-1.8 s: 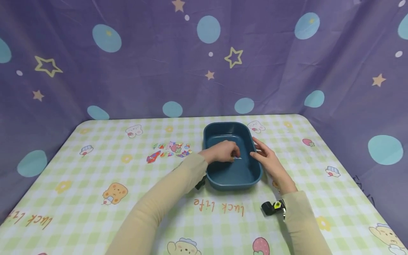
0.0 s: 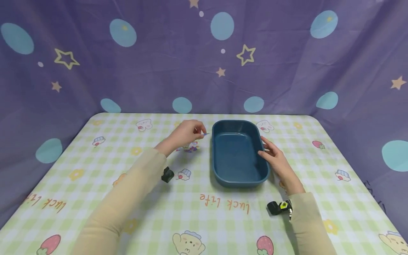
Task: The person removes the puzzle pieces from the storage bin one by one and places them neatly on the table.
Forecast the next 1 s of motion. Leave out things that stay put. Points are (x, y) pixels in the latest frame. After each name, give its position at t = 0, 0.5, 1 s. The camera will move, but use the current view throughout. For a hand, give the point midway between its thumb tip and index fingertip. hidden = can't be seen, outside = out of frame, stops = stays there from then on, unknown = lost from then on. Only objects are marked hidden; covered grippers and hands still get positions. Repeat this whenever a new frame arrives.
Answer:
small colorful puzzle piece: (205, 134) (178, 136) (161, 138)
left hand: (200, 135) (174, 136) (156, 138)

